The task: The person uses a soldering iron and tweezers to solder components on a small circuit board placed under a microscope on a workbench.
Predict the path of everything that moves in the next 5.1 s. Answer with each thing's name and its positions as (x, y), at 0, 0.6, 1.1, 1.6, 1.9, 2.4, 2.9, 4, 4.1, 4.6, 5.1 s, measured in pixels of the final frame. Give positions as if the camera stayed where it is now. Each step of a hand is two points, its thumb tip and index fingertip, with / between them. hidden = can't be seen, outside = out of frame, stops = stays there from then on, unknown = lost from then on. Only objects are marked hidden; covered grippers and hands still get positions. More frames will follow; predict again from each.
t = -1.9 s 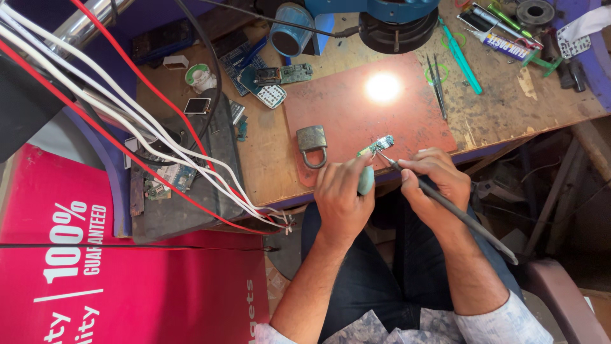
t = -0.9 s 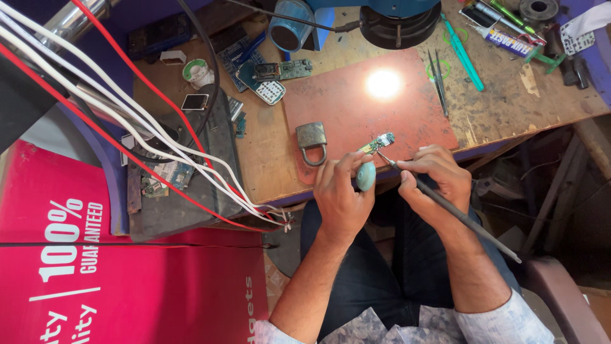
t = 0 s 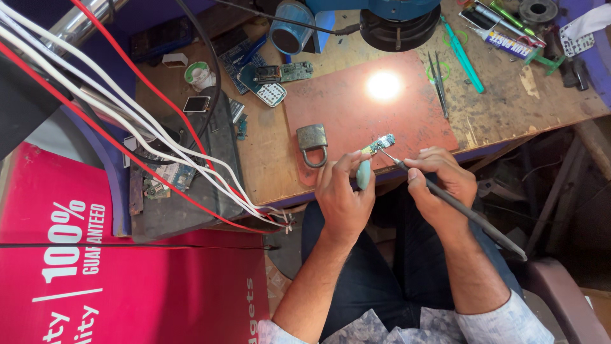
black soldering iron: (441, 193) (438, 192) (439, 191) (444, 190) (443, 191) (441, 191) (437, 176) (433, 165) (430, 162) (442, 168) (442, 177)
teal solder wire spool: (364, 174) (366, 178) (366, 178) (359, 161) (356, 163) (358, 176) (378, 197) (376, 187) (371, 188) (368, 178) (369, 177)
left hand: (369, 163)/(357, 153) (371, 162)/(365, 156) (370, 162)/(365, 155) (367, 155)/(356, 141) (364, 155)/(356, 145) (352, 169)/(356, 155) (381, 174)/(377, 169) (377, 171)/(376, 164) (374, 169)/(373, 164) (373, 163)/(370, 161) (371, 160)/(367, 171)
right hand: (412, 170)/(410, 160) (408, 169)/(407, 161) (411, 168)/(409, 160) (418, 164)/(414, 154) (416, 164)/(413, 155) (411, 165)/(410, 157) (400, 163)/(408, 154) (397, 149)/(399, 142) (392, 146)/(395, 138) (416, 146)/(420, 128) (410, 163)/(408, 153)

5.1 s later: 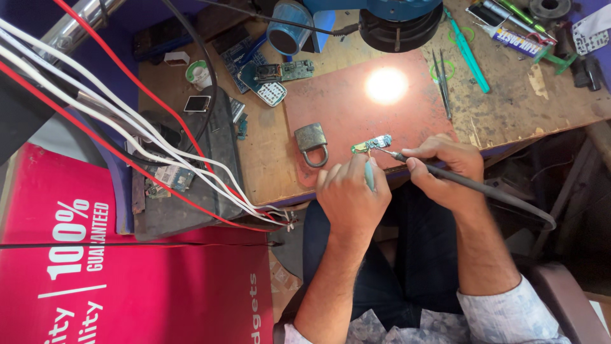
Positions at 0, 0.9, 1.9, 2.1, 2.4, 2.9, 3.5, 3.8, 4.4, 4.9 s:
right hand: (412, 160)/(409, 151) (403, 160)/(400, 150) (401, 164)/(396, 151) (401, 164)/(397, 152) (413, 155)/(409, 145) (406, 163)/(402, 154) (404, 163)/(401, 153) (402, 163)/(398, 155) (404, 163)/(398, 152) (414, 157)/(408, 150)

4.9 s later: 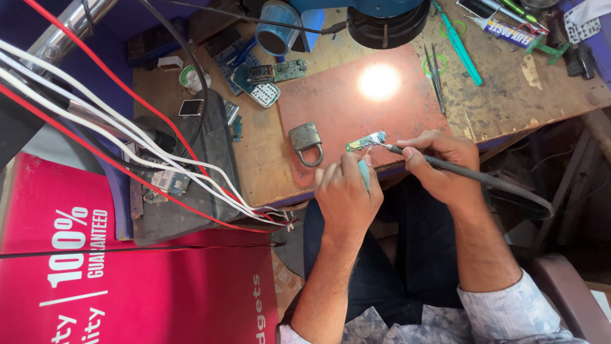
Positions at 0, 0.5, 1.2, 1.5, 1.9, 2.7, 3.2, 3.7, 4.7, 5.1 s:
black soldering iron: (442, 164) (444, 163) (436, 171) (435, 172) (433, 174) (432, 173) (433, 176) (438, 177) (405, 163) (431, 171)
teal solder wire spool: (365, 173) (357, 171) (362, 166) (363, 166) (365, 167) (366, 172) (367, 175) (367, 179) (346, 171) (352, 168)
left hand: (367, 156)/(359, 163) (365, 155)/(356, 155) (365, 155)/(356, 154) (364, 154)/(356, 159) (366, 155)/(358, 158) (371, 164)/(365, 159) (373, 169)/(367, 164) (371, 172)/(366, 165) (354, 155)/(348, 155) (356, 156)/(351, 153)
right hand: (407, 152)/(401, 145) (411, 149)/(406, 144) (405, 156)/(403, 149) (405, 156)/(403, 149) (403, 157)/(402, 150) (402, 159)/(401, 151) (403, 162)/(401, 154) (407, 162)/(405, 155) (379, 151)/(378, 132) (402, 154)/(400, 142)

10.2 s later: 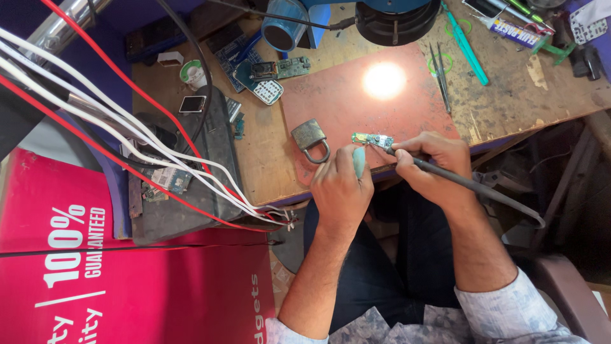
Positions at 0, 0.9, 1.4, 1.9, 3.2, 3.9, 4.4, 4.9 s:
black soldering iron: (432, 168) (441, 167) (442, 165) (445, 164) (438, 180) (437, 179) (438, 179) (429, 181)
teal solder wire spool: (359, 161) (348, 160) (263, 149) (271, 147) stops
left hand: (362, 153)/(355, 148) (354, 149)/(348, 145) (270, 151)/(243, 127) (352, 147)/(352, 121) (358, 141)/(350, 135) stops
right hand: (402, 152)/(399, 144) (410, 149)/(406, 144) (411, 146)/(406, 142) (417, 140)/(412, 134) (407, 157)/(406, 147) (406, 158)/(405, 147) (408, 157)/(406, 147) (400, 159)/(401, 147)

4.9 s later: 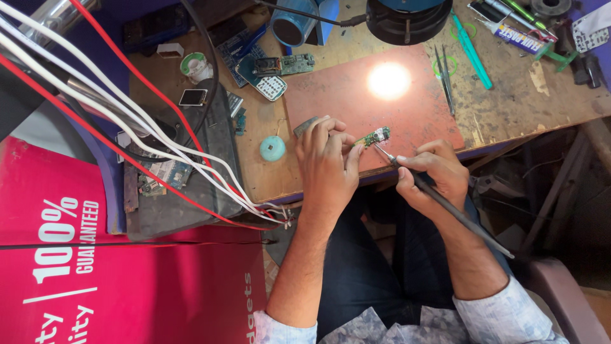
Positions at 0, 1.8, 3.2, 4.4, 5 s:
black soldering iron: (430, 191) (427, 190) outside (580, 175) (420, 187)
right hand: (402, 168)/(404, 156) (401, 166)/(402, 155) outside (575, 135)/(564, 143) (399, 164)/(402, 158)

